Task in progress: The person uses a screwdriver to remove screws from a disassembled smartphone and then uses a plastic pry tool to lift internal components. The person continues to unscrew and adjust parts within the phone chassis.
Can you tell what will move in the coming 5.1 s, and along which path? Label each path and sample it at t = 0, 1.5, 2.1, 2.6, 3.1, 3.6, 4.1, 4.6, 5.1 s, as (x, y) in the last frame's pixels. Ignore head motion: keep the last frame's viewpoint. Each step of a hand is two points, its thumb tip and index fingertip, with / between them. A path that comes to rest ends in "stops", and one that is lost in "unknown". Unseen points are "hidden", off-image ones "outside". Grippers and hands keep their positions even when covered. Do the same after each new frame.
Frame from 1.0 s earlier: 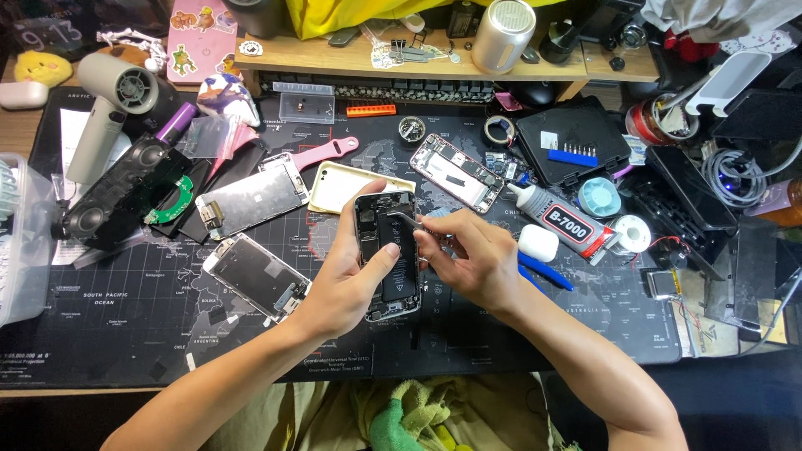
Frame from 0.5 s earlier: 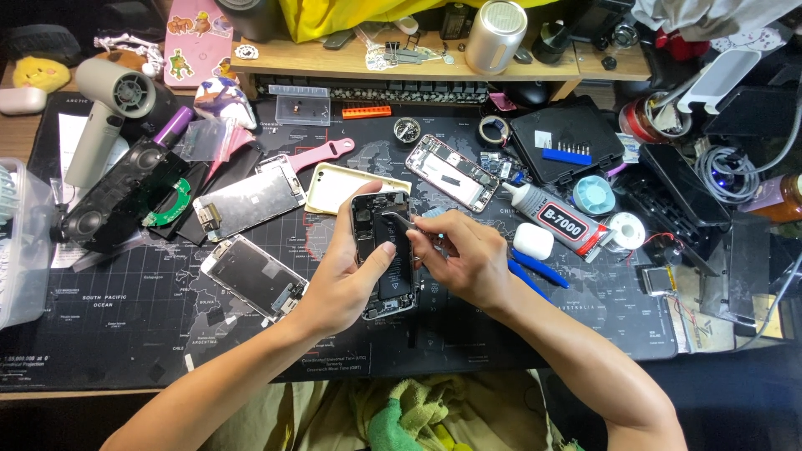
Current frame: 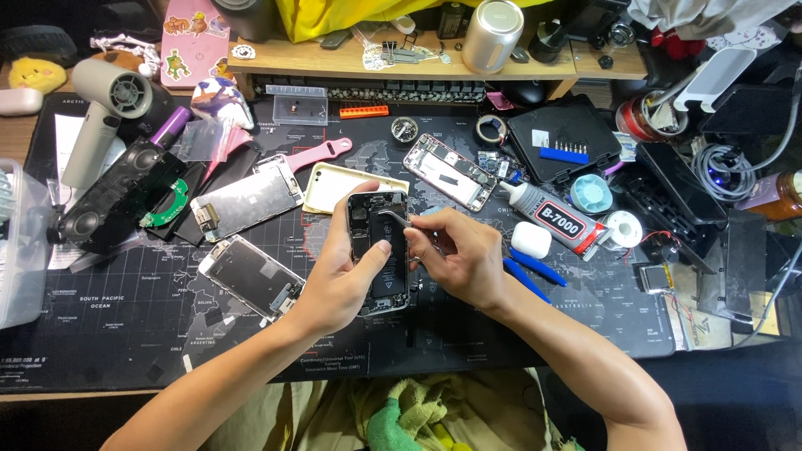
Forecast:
curved metal tweezers: (411, 225) (411, 223) (409, 225) (407, 224) (412, 215) (408, 221) (404, 219) (439, 215) (423, 216)
left hand: (390, 249)/(385, 188) (383, 239)/(382, 183) (379, 236)/(373, 180) (382, 240)/(376, 184) (386, 238)/(384, 179) (384, 240)/(382, 181) (373, 233)/(369, 178) (383, 242)/(382, 183) (390, 254)/(394, 195)
right hand: (406, 230)/(410, 224) (407, 227)/(410, 219) (406, 226)/(403, 219) (406, 224)/(402, 216) (404, 218)/(403, 210) (401, 222)/(400, 216) (403, 217)/(398, 212) (427, 209)/(420, 198) (412, 224)/(401, 224)

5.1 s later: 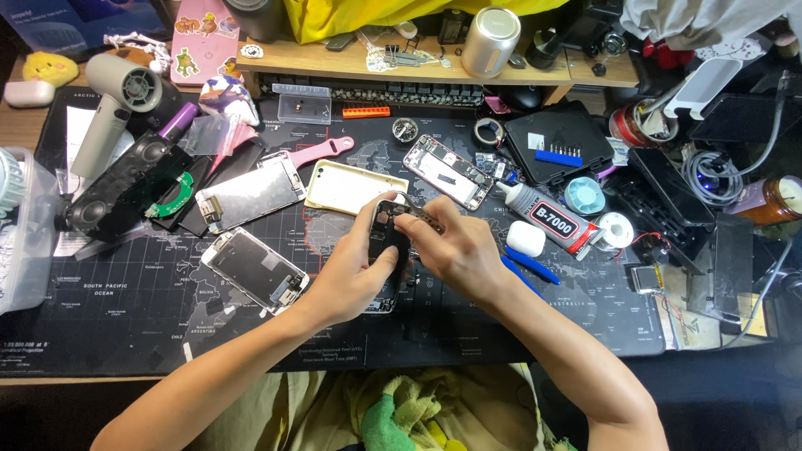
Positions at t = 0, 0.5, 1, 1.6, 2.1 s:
curved metal tweezers: (424, 215) (414, 207) (427, 201) (404, 204) (403, 201)
right hand: (412, 223)/(402, 223) (403, 225)/(407, 226) (419, 210)/(414, 210) (400, 223)/(401, 222) (401, 226)/(406, 224)

